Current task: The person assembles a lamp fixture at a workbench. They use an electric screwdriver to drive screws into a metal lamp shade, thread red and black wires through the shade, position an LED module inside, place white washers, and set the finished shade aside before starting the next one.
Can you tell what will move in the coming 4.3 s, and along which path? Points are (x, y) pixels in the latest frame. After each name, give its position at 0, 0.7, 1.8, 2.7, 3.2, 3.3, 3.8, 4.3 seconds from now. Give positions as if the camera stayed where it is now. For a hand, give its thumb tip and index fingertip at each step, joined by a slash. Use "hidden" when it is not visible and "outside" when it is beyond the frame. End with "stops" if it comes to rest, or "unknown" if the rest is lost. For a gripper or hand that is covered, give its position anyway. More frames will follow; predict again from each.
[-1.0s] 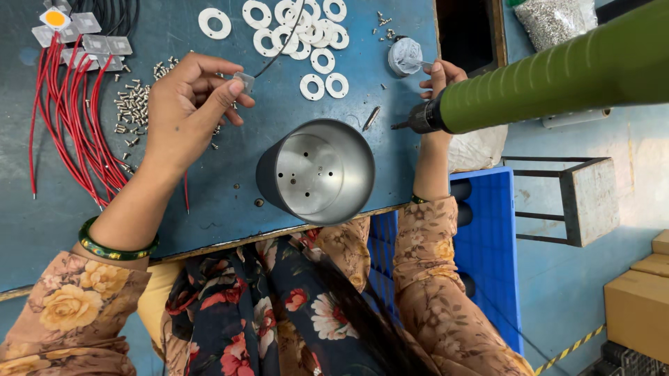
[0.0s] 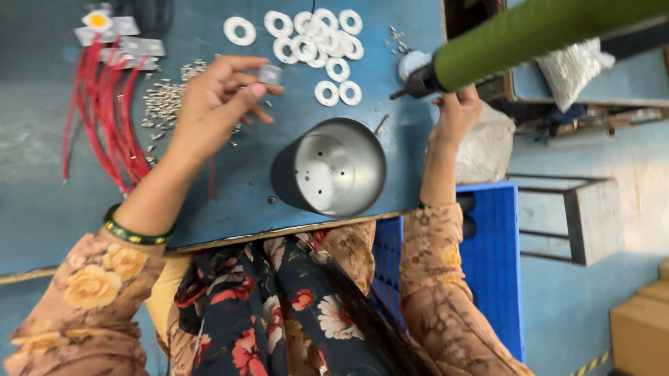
square LED module with red and black wires: (270, 74) (267, 58) stops
small yellow paste applicator stick: hidden (312, 36) (304, 52) (295, 52) (292, 49) (293, 49) (298, 46) (302, 46)
left hand: (260, 85)/(264, 62) (258, 66)/(257, 46) (264, 65)/(267, 48) (260, 63)/(265, 48) (260, 64)/(238, 24) stops
right hand: (446, 75)/(450, 70) (335, 38)/(327, 35) (319, 48)/(315, 45) (306, 50)/(305, 43) (304, 49)/(302, 42) (304, 48)/(304, 42) (315, 41)/(311, 43) (321, 38)/(318, 42)

